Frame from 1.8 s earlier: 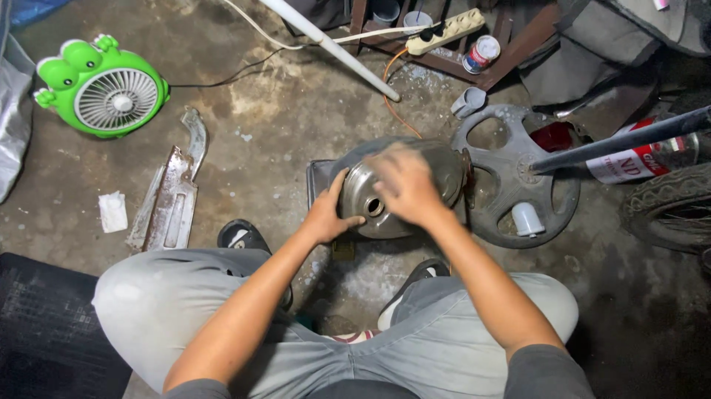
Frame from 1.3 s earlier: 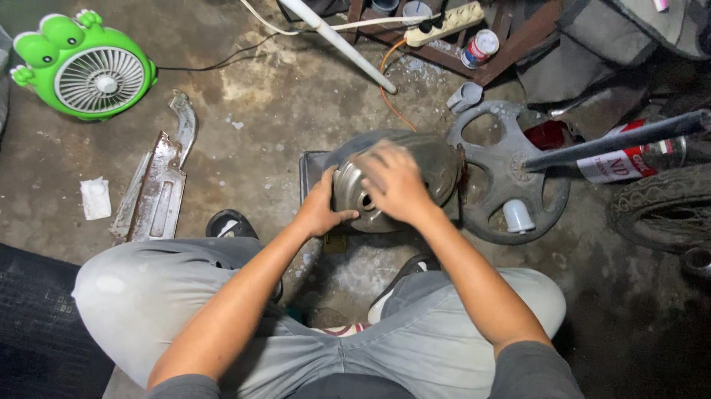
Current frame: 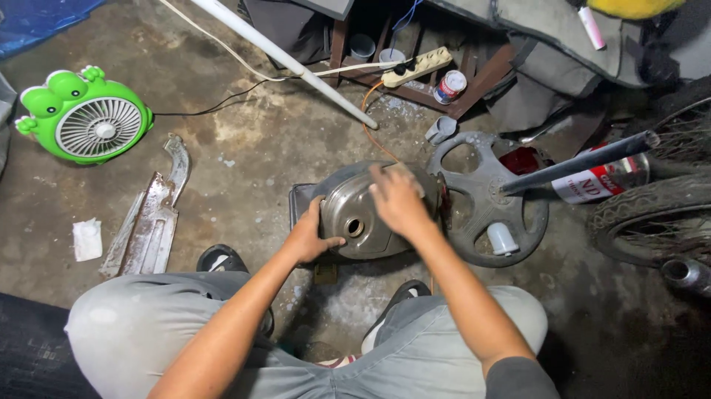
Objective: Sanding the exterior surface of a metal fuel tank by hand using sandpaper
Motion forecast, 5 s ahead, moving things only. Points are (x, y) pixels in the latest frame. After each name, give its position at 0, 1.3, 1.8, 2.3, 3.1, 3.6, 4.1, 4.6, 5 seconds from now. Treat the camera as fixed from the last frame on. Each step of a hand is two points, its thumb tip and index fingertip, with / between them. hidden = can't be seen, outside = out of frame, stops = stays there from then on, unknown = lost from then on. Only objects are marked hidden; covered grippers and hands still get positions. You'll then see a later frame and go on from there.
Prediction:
brown sandpaper sheet: (402, 181) (395, 185) (394, 181) (383, 189) (391, 185) (401, 178) (390, 193) stops
right hand: (373, 188)/(376, 172) (364, 189)/(369, 178) (370, 187)/(375, 178) (353, 198)/(363, 184) (355, 196)/(360, 188) (380, 179)/(379, 169) (357, 208)/(350, 191) (360, 202)/(359, 184) (361, 198)/(359, 183)

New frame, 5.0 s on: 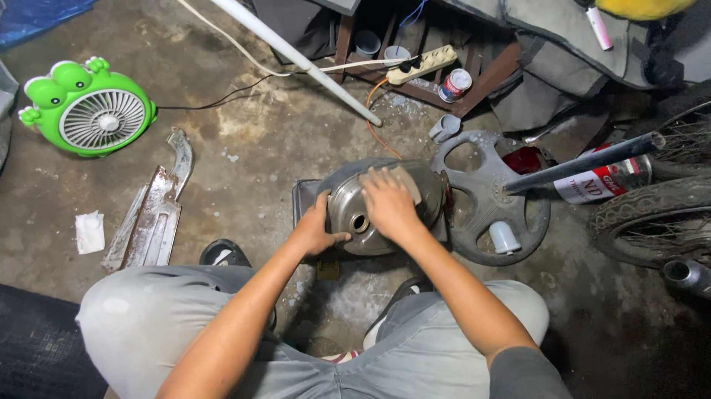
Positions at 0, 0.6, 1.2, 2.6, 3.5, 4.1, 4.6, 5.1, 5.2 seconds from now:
right hand: (366, 192)/(363, 178) (378, 190)/(369, 174) (365, 195)/(363, 172) (351, 190)/(366, 166) (356, 188)/(372, 164) (352, 190)/(372, 166) (353, 198)/(372, 163) (343, 214)/(363, 177) (351, 200)/(374, 170)

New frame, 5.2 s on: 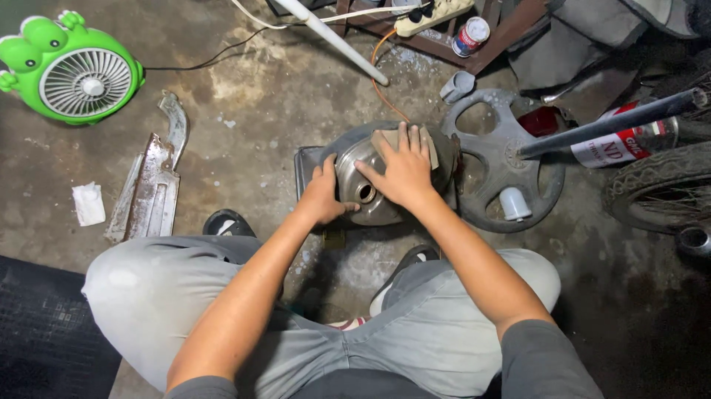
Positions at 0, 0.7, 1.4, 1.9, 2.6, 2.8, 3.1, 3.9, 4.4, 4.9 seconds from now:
brown sandpaper sheet: (408, 147) (400, 157) (404, 151) (403, 150) (407, 151) (413, 149) (412, 148) (398, 157) (413, 148) (385, 159)
right hand: (355, 167)/(379, 134) (348, 180)/(366, 148) (361, 161)/(368, 142) (366, 158)/(367, 146) (366, 159)/(371, 147) (373, 154)/(375, 139) (374, 151)/(377, 138) (362, 169)/(360, 150) (377, 152)/(378, 137) (350, 174)/(348, 156)

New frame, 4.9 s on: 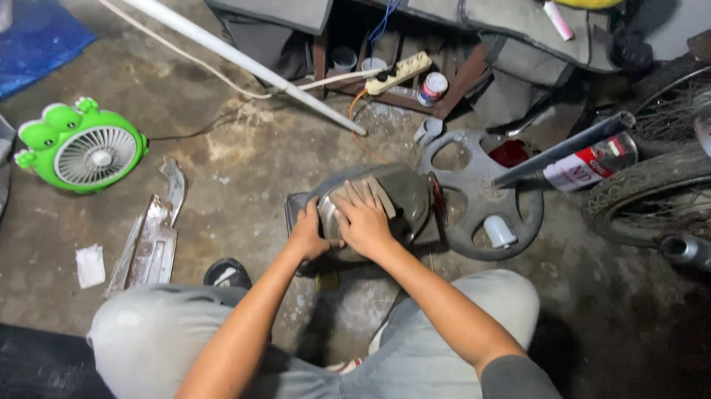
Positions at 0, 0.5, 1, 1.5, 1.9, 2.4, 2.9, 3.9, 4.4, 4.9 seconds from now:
brown sandpaper sheet: (367, 197) (377, 192) (398, 183) (401, 189) (398, 185) (393, 191) (379, 194) (370, 191) (404, 183) (407, 186)
right hand: (336, 214)/(334, 198) (345, 199)/(346, 191) (366, 185)/(365, 176) (364, 190)/(370, 179) (363, 187)/(371, 177) (354, 192)/(362, 181) (337, 208)/(348, 190) (329, 223)/(336, 198) (365, 207)/(372, 175) (359, 193)/(376, 172)

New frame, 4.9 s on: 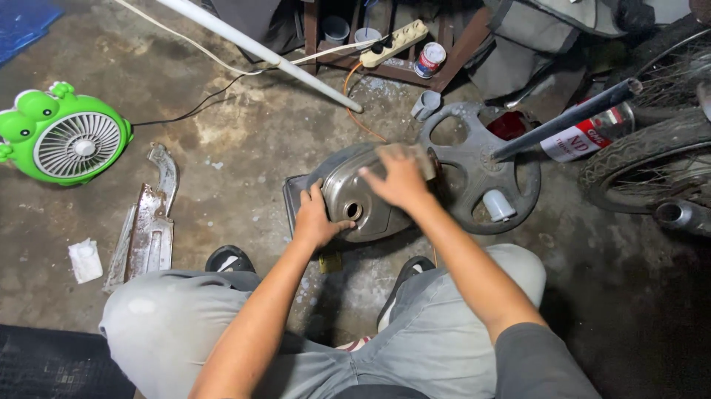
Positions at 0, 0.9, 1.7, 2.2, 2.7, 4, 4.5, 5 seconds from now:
brown sandpaper sheet: (408, 162) (418, 151) (386, 157) (392, 154) (400, 154) (397, 155) (392, 157) (357, 171)
right hand: (361, 171)/(376, 149) (390, 155)/(386, 145) (362, 177)/(352, 164) (359, 172)/(358, 155) (361, 167)/(364, 155) (377, 158)/(375, 153) (370, 160)/(368, 153) (338, 190)/(332, 178)

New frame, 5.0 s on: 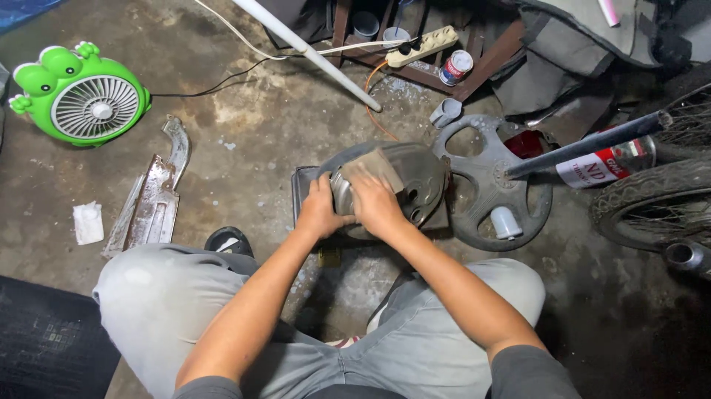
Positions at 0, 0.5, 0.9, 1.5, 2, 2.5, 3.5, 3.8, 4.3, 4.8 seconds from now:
brown sandpaper sheet: (372, 172) (398, 161) (393, 159) (381, 160) (382, 160) (385, 153) (386, 152) (408, 154) (389, 150) (394, 155)
right hand: (351, 188)/(346, 175) (373, 163)/(374, 155) (373, 181)/(364, 164) (361, 184)/(356, 165) (362, 186)/(357, 160) (369, 179)/(363, 153) (375, 179)/(364, 159) (398, 172)/(388, 162) (379, 181)/(373, 161) (369, 171)/(368, 149)

